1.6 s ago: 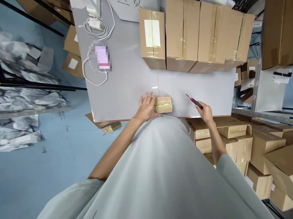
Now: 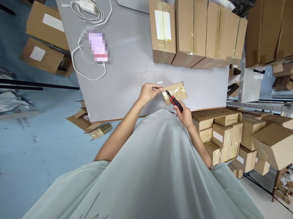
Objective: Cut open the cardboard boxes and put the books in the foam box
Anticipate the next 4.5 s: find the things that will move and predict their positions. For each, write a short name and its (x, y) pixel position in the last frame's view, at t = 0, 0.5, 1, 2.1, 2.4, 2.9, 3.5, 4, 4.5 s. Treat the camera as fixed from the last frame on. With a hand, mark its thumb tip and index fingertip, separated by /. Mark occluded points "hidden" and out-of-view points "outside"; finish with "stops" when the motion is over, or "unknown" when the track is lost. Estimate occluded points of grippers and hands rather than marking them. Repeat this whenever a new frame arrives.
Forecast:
red and black utility knife: (175, 102) (171, 103) (167, 100) (168, 103) (174, 109) (197, 98) (187, 95) stops
left hand: (164, 89)/(163, 89) (163, 89)/(163, 89) (163, 90)/(165, 91) (163, 91)/(164, 91) (163, 90)/(163, 90) (184, 98)/(183, 91) (185, 99)/(183, 90) (183, 102)/(184, 91) (183, 102)/(185, 92)
right hand: (175, 105)/(174, 100) (171, 107)/(172, 98) (170, 109)/(170, 99) (176, 114)/(172, 105) (182, 118)/(178, 109) (198, 101)/(196, 98) (190, 99)/(190, 94) (189, 101)/(191, 95) (190, 102)/(191, 99)

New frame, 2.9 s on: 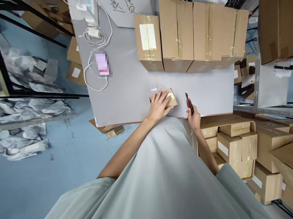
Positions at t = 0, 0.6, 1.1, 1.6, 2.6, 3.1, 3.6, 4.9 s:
small taped cardboard box: (165, 100) (164, 99) (160, 101) (158, 102) (165, 100) (166, 101) (166, 100) (146, 102)
red and black utility knife: (190, 105) (177, 102) (174, 104) (172, 103) (176, 107) (176, 108) (192, 107) (188, 108)
left hand: (172, 106)/(171, 98) (173, 107)/(172, 97) (171, 110)/(173, 98) (171, 110)/(174, 99) (171, 110)/(172, 99) (171, 111)/(172, 100) (170, 110)/(170, 96) (140, 105)/(139, 104)
right hand: (189, 108)/(189, 104) (178, 107)/(180, 100) (175, 109)/(180, 103) (176, 110)/(179, 107) (176, 114)/(180, 108) (177, 114)/(180, 109) (189, 112)/(191, 110) (164, 102)/(167, 103)

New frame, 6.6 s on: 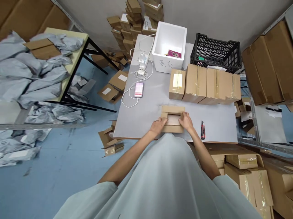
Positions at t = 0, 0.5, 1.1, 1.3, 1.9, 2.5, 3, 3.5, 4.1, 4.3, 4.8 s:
small taped cardboard box: (173, 120) (172, 120) (172, 125) (166, 117) stops
yellow book: hidden hidden hidden hidden hidden (172, 112) (172, 117) (176, 118) (185, 121) stops
translucent white wrapping sleeve: (173, 120) (173, 120) (175, 122) (174, 122) (175, 119) (170, 112) (171, 117) (173, 121) (182, 121) (184, 119) (185, 122)
left hand: (162, 127)/(166, 120) (162, 124)/(160, 119) (170, 123)/(171, 125) (169, 123)/(171, 123) (170, 120)/(173, 120) (165, 114)/(165, 113) (165, 119)/(166, 117) (169, 122)/(170, 121) (159, 115)/(159, 112) (166, 125)/(166, 116) (172, 118)/(175, 118)
right hand: (181, 118)/(182, 112) (186, 122)/(184, 121) (180, 126)/(180, 124) (178, 126)/(179, 125) (178, 119)/(178, 118) (184, 117)/(188, 110) (182, 118)/(183, 119) (177, 121)/(177, 120) (189, 119)/(190, 120) (190, 119)/(192, 120) (194, 118)/(194, 119)

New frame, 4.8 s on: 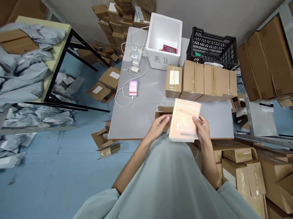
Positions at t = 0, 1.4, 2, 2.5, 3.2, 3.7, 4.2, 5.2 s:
yellow book: (185, 120) (174, 117) (171, 123) (140, 118) (158, 118) (172, 118) (171, 117) (172, 115)
translucent white wrapping sleeve: (185, 121) (178, 119) (182, 128) (166, 120) (170, 120) stops
left hand: (171, 117)/(174, 117) (182, 129)/(187, 128) (165, 122)/(162, 124) (133, 121)/(130, 125) (150, 119)/(150, 120) (165, 119)/(165, 118) (162, 117)/(161, 117) (164, 119)/(163, 118)
right hand: (194, 117)/(193, 117) (184, 120)/(183, 119) (188, 120)/(187, 119) (176, 117)/(173, 117) (174, 118)/(171, 119) (181, 121)/(181, 120) (181, 118)/(181, 118) (177, 122)/(176, 118)

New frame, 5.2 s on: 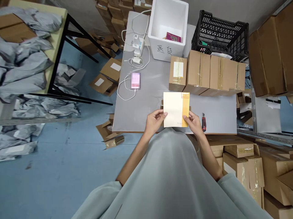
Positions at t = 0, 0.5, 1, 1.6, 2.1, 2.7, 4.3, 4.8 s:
yellow book: (176, 109) (173, 102) (176, 111) (175, 109) (173, 113) (173, 114) (181, 116) (180, 109)
left hand: (168, 113)/(167, 112) (172, 113)/(172, 112) (167, 109)/(166, 108) (164, 110)/(162, 110) (161, 113)/(162, 112) (164, 114)/(163, 110) (171, 124)/(173, 126) (171, 118)/(171, 117)
right hand: (182, 116)/(180, 113) (176, 115)/(176, 110) (184, 112)/(179, 110) (180, 113)/(180, 113) (183, 114)/(179, 115) (184, 113)/(183, 112) unknown

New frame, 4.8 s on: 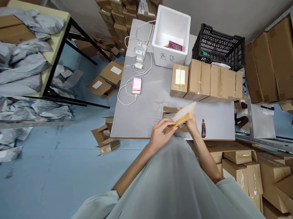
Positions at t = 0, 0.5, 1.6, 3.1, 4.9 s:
small taped cardboard box: (173, 116) (173, 116) (173, 116) (167, 125) outside
yellow book: (183, 116) (173, 107) (174, 42) (175, 46) hidden
translucent white wrapping sleeve: (178, 122) (178, 122) (178, 122) (166, 125) outside
left hand: (175, 127)/(176, 125) (166, 106)/(165, 104) (166, 53)/(163, 44) (156, 131)/(157, 134) (18, 215)/(33, 205)
right hand: (181, 111)/(179, 109) (183, 113)/(183, 105) (181, 55)/(183, 52) (179, 124)/(178, 121) unknown

